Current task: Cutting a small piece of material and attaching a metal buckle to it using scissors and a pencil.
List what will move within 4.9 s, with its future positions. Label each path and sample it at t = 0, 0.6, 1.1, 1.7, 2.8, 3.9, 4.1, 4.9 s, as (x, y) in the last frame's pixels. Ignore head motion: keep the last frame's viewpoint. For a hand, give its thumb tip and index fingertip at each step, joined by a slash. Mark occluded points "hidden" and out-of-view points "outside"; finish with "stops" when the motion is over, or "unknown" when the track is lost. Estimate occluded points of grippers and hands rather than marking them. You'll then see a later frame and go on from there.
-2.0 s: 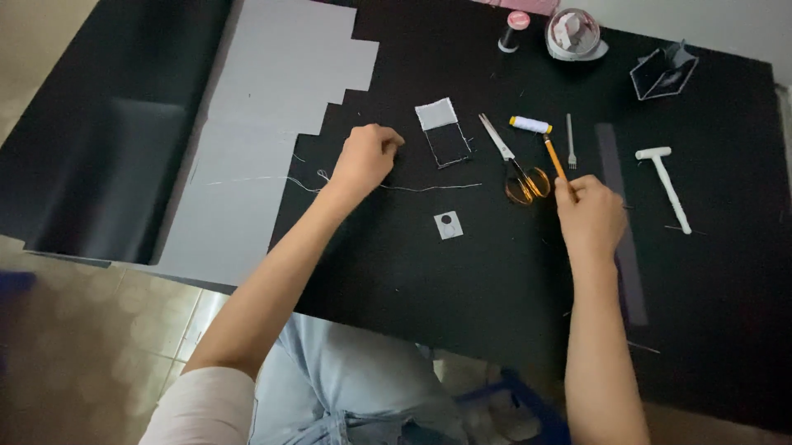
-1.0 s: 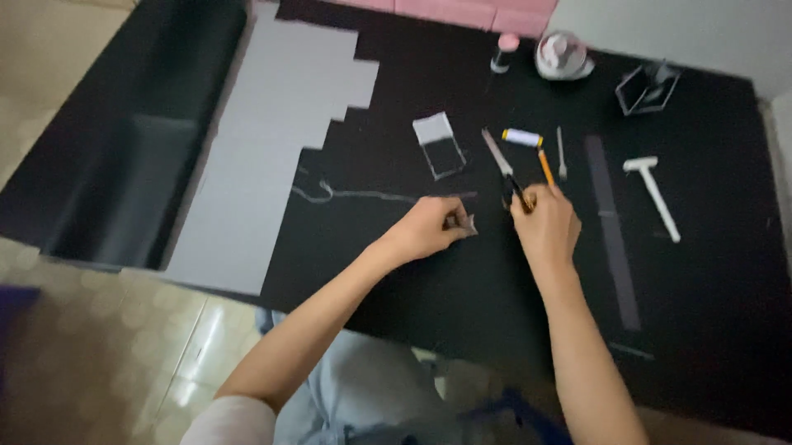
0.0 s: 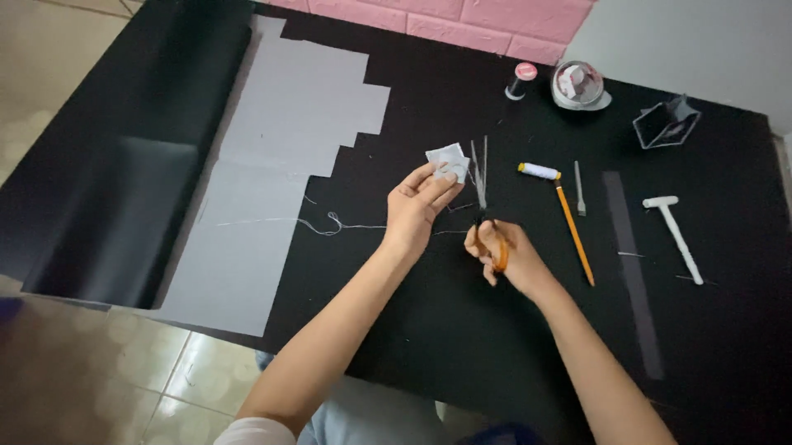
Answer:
right hand: (481, 217)/(467, 244) (460, 235)/(471, 256) (460, 235)/(469, 256) (459, 234)/(468, 254) (460, 236)/(473, 257) (462, 231)/(475, 257) (462, 235)/(474, 258) (465, 237)/(476, 257)

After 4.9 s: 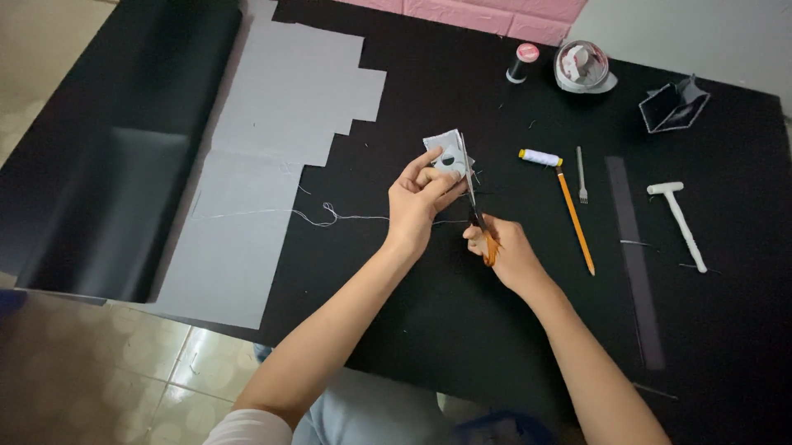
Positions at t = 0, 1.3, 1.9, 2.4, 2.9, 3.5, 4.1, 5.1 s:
left hand: (457, 176)/(441, 151) (453, 174)/(433, 145) (450, 172)/(431, 145) (448, 169)/(427, 141) (444, 167)/(424, 139) (442, 165)/(422, 139) (440, 164)/(417, 137) (455, 172)/(432, 141)
right hand: (461, 229)/(473, 248) (464, 231)/(479, 255) (465, 236)/(480, 254) (466, 238)/(482, 253) (468, 234)/(481, 254) (468, 239)/(483, 259) (467, 238)/(489, 263) (464, 235)/(485, 257)

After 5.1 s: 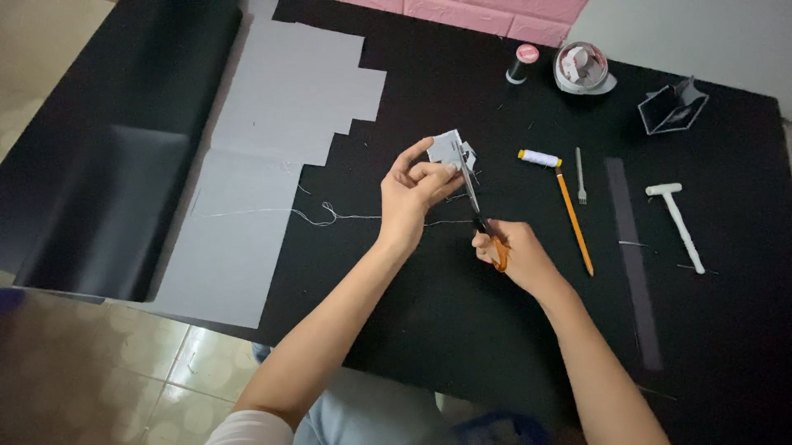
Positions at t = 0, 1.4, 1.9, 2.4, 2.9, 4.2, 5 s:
small gray square of material with a hole: (463, 157) (467, 166) (465, 170) (465, 167) (471, 174) (468, 176) (457, 177)

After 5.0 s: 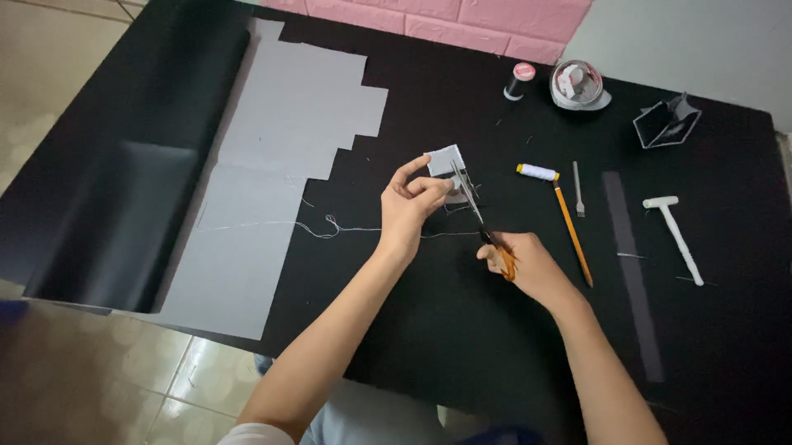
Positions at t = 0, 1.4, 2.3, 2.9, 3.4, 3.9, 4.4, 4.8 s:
orange-handled scissors: (481, 225) (481, 227) (482, 228) (482, 228) (484, 229) (528, 205) (544, 205) (527, 212)
small gray square of material with a hole: (457, 192) (455, 194) (453, 194) (451, 195) (447, 190) (473, 214) (489, 227) (481, 223)
left hand: (452, 185)/(428, 157) (459, 191)/(439, 158) (457, 190)/(436, 156) (455, 189)/(433, 156) (449, 184)/(434, 159) (486, 208)/(483, 188) (494, 223)/(494, 209) (491, 223)/(487, 201)
right hand: (473, 249)/(490, 269) (471, 254)/(486, 270) (474, 253)/(490, 272) (471, 251)/(492, 274) (475, 252)/(491, 272) (484, 222)/(493, 219) (500, 213)/(504, 210) (494, 230)/(499, 226)

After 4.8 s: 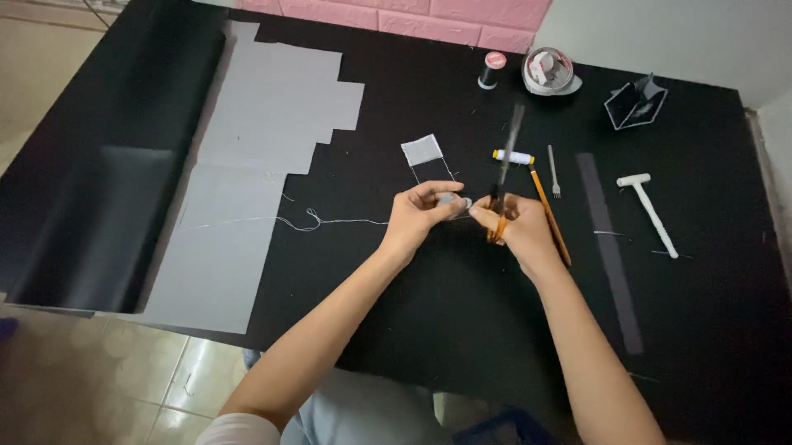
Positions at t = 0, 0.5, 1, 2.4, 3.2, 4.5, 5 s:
orange-handled scissors: (500, 192) (479, 194) (495, 191) (456, 210) stops
small gray square of material with a hole: (457, 205) hidden hidden (448, 221) stops
tiny round gray cutout: hidden (455, 183) hidden (435, 169) stops
left hand: (467, 204)/(462, 184) (457, 185)/(455, 173) (450, 226)/(455, 222) (436, 173)/(429, 159) stops
right hand: (470, 210)/(475, 207) (470, 205)/(466, 228) (484, 200)/(476, 214) (441, 231)/(457, 250) stops

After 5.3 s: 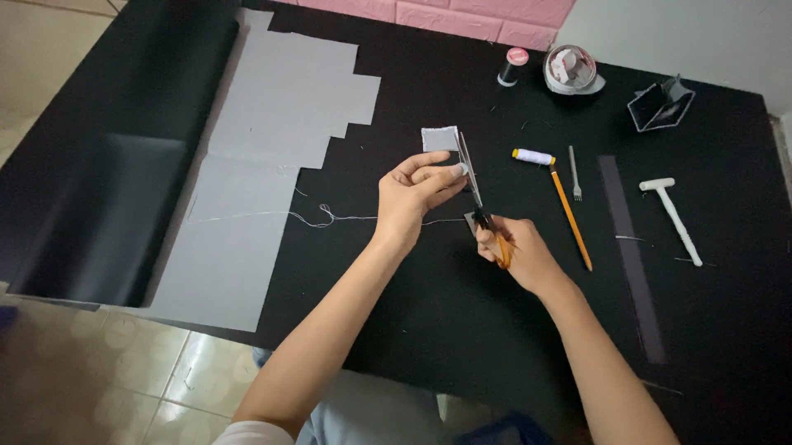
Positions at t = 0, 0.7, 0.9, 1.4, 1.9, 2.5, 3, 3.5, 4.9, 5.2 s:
right hand: (469, 231)/(484, 253) (471, 232)/(489, 254) (472, 233)/(489, 255) (475, 238)/(495, 260) (462, 239)/(478, 256) (461, 233)/(480, 257) (468, 236)/(488, 260) (482, 240)/(505, 262) (472, 238)/(488, 259) (471, 240)/(485, 258)

